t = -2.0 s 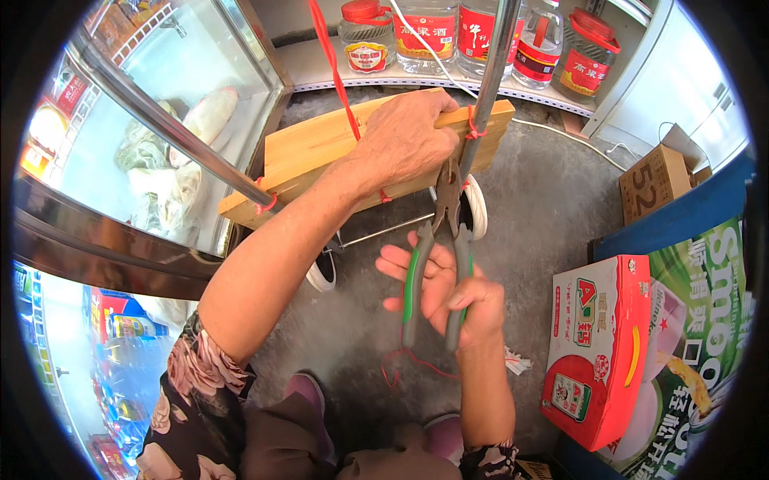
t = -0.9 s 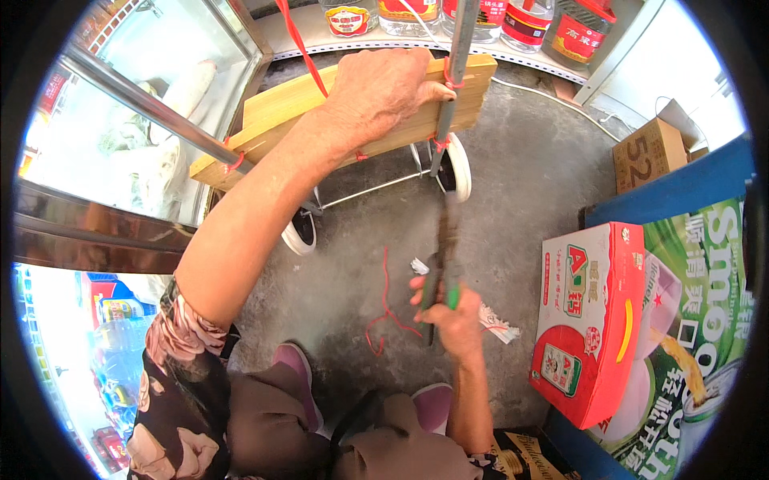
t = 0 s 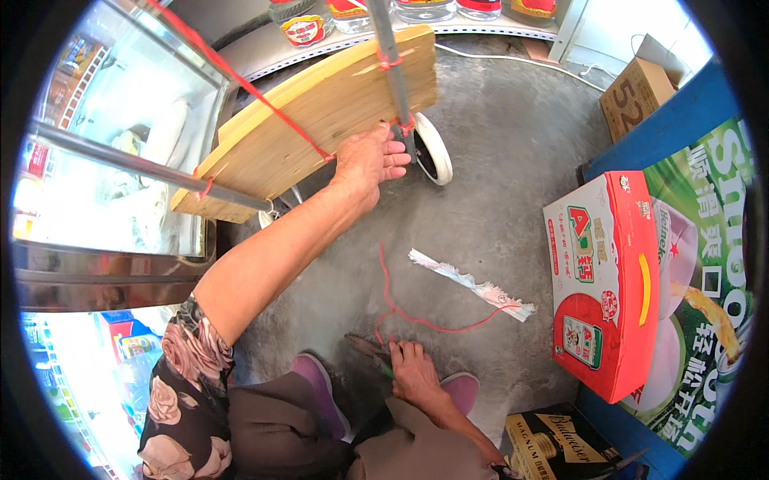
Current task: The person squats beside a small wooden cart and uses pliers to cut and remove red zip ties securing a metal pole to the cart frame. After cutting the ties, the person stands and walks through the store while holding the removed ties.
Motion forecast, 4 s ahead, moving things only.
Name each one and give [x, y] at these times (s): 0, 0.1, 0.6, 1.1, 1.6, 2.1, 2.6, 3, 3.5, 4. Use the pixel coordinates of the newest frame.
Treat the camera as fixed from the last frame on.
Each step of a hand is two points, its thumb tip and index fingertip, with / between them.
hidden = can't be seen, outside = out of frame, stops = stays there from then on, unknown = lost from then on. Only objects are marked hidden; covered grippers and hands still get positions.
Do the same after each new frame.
green and grey handled pliers: [375, 354] [374, 354] [387, 352] [364, 370] [372, 379] [468, 331] [508, 294] [487, 293] [470, 324] [444, 275]
knotted red string: [395, 311] [395, 311] [395, 311] [395, 311] [384, 330] [371, 324] [364, 336] [384, 338] [408, 306] [389, 321]
left hand: [385, 123]/[394, 138] [386, 117]/[397, 130] [397, 148]/[398, 152] [338, 316]/[345, 306] [374, 318]/[388, 307] [357, 320]/[366, 306] [346, 336]/[349, 331] [358, 348]/[369, 338] [401, 320]/[396, 313] [257, 273]/[252, 264]
right hand: [398, 375]/[395, 343] [398, 377]/[394, 344] [402, 381]/[404, 348] [389, 373]/[383, 357] [395, 389]/[384, 367] [449, 361]/[468, 330] [500, 322]/[521, 294] [484, 322]/[502, 298] [465, 348]/[465, 337] [442, 295]/[435, 277]

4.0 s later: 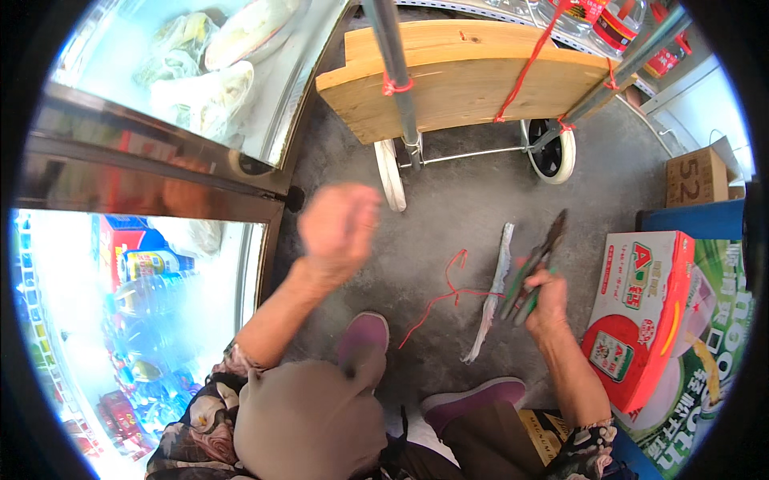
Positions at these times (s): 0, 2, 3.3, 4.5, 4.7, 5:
green and grey handled pliers: [535, 264] [412, 250] [414, 243] [469, 266] [473, 268] [472, 257]
wheeled cart with wooden boards: [463, 86] [399, 105] [396, 118] [445, 139] stops
left hand: [368, 208]/[367, 195] [355, 155]/[328, 93] [327, 115]/[327, 104] [558, 182]/[525, 83] [547, 189]/[538, 91] [523, 170]/[501, 75]
right hand: [530, 283]/[523, 263] [385, 275]/[387, 248] [384, 281]/[388, 236] [469, 314]/[475, 279] [476, 307]/[491, 266] [480, 299]/[500, 256]

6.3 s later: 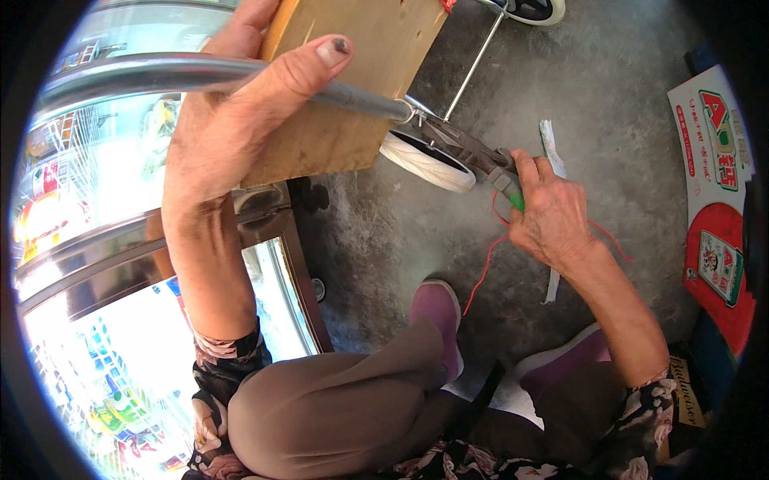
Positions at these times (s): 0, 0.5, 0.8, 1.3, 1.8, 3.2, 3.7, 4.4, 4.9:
green and grey handled pliers: [493, 168] [486, 180] [476, 189] [468, 196] [451, 214] [479, 192] [479, 190] [482, 202] [462, 191]
wheeled cart with wooden boards: [367, 70] [361, 73] [360, 77] [363, 62] [361, 46] [356, 67] [365, 73] [367, 3] [349, 46]
left hand: [377, 33]/outside [429, 14]/outside outside [356, 53]/outside [363, 61]/outside [330, 75]/outside [332, 75]/[325, 21] [367, 89]/[336, 58] [183, 199]/[250, 108]
right hand: [527, 206]/[519, 153] [515, 209]/[501, 171] [504, 231]/[493, 214] [504, 249]/[469, 230] [483, 271]/[432, 244] [507, 244]/[483, 223] [509, 240]/[486, 219] [494, 245]/[488, 234] [485, 239]/[477, 222]

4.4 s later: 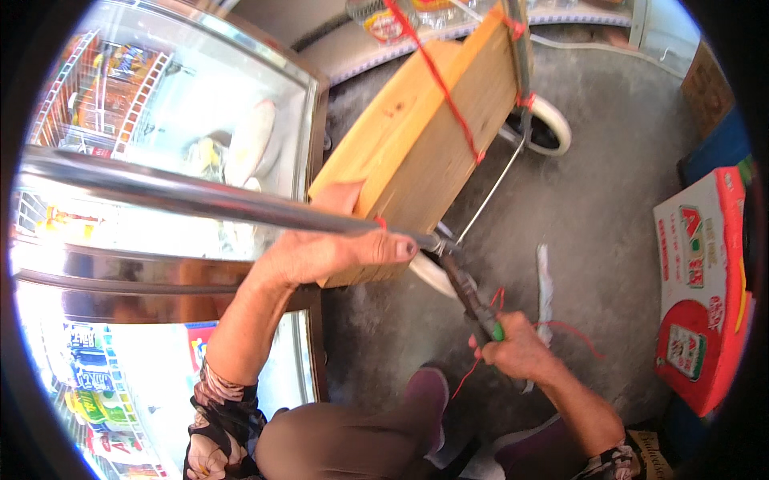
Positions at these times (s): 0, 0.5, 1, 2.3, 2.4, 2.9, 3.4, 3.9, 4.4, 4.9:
green and grey handled pliers: [477, 308] [462, 298] [469, 292] [461, 294] [460, 294] [461, 298] [451, 298] [433, 307] [440, 321] [457, 304]
wheeled cart with wooden boards: [421, 150] [396, 172] stops
left hand: [420, 246]/[392, 196] [260, 273]/[311, 205] [410, 281]/[400, 248] [436, 242]/[424, 227] [436, 241]/[424, 228] [435, 234]/[427, 225] stops
right hand: [482, 342]/[479, 333] [476, 337]/[471, 323] [490, 326]/[483, 309] [482, 337]/[465, 317] [481, 337]/[464, 316] [478, 339]/[469, 325] [461, 338]/[457, 332] [449, 350]/[410, 322] [452, 367]/[428, 345] [464, 347]/[449, 335]

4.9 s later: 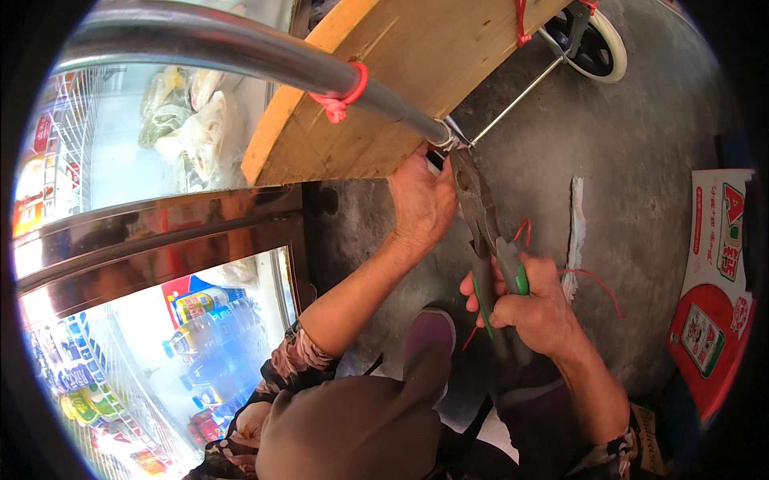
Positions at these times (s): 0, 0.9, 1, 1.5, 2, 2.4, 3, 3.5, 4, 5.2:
green and grey handled pliers: [490, 246] [492, 241] [492, 241] [483, 252] [482, 268] [508, 306] [492, 307] [516, 389] [639, 279] [610, 325]
wheeled cart with wooden boards: [402, 74] [403, 76] [404, 76] [405, 84] [430, 64] [420, 61] [415, 62] [402, 56] stops
knotted red string: [568, 271] [568, 271] [568, 271] [568, 271] [568, 271] [568, 271] [568, 271] [526, 278] [525, 280] [579, 263]
frayed white cloth strip: [576, 250] [576, 250] [576, 250] [576, 250] [576, 250] [576, 250] [576, 250] [576, 250] [576, 250] [565, 264]
left hand: [456, 149]/[448, 136] [461, 150]/[448, 138] [462, 149]/[449, 138] [460, 156]/[449, 144] [455, 148]/[445, 134] [450, 154]/[431, 126] [437, 177]/[414, 140] [512, 285]/[520, 261] [509, 277]/[507, 270] [554, 274]/[542, 271]
right hand: [498, 306]/[476, 285] [506, 302]/[484, 278] [503, 298]/[484, 278] [485, 309]/[469, 291] [503, 334]/[457, 283] [506, 345]/[502, 333] [502, 351]/[501, 324] [533, 413]/[538, 386] [632, 319]/[639, 299] [587, 353]/[622, 332]

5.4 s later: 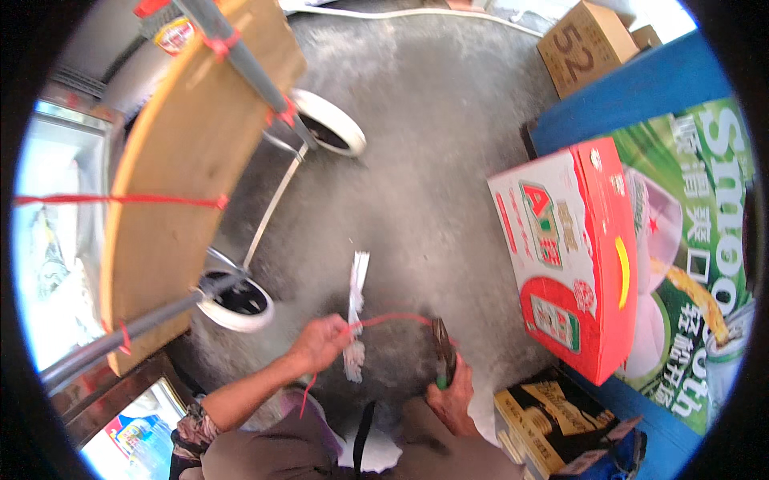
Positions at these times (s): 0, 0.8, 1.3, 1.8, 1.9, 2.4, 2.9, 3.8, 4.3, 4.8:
green and grey handled pliers: [446, 356] [470, 265] [414, 305] outside outside outside outside hidden hidden hidden
knotted red string: [357, 325] [351, 290] [349, 388] outside outside outside hidden hidden hidden hidden
frayed white cloth strip: [356, 314] [345, 275] [355, 359] outside outside outside outside hidden hidden hidden
left hand: [356, 335]/[350, 336] [359, 308]/[358, 312] [375, 389]/[373, 397] outside outside outside outside unknown
right hand: [436, 383]/[459, 351] [459, 291]/[466, 265] [416, 350]/[418, 334] outside outside outside outside unknown

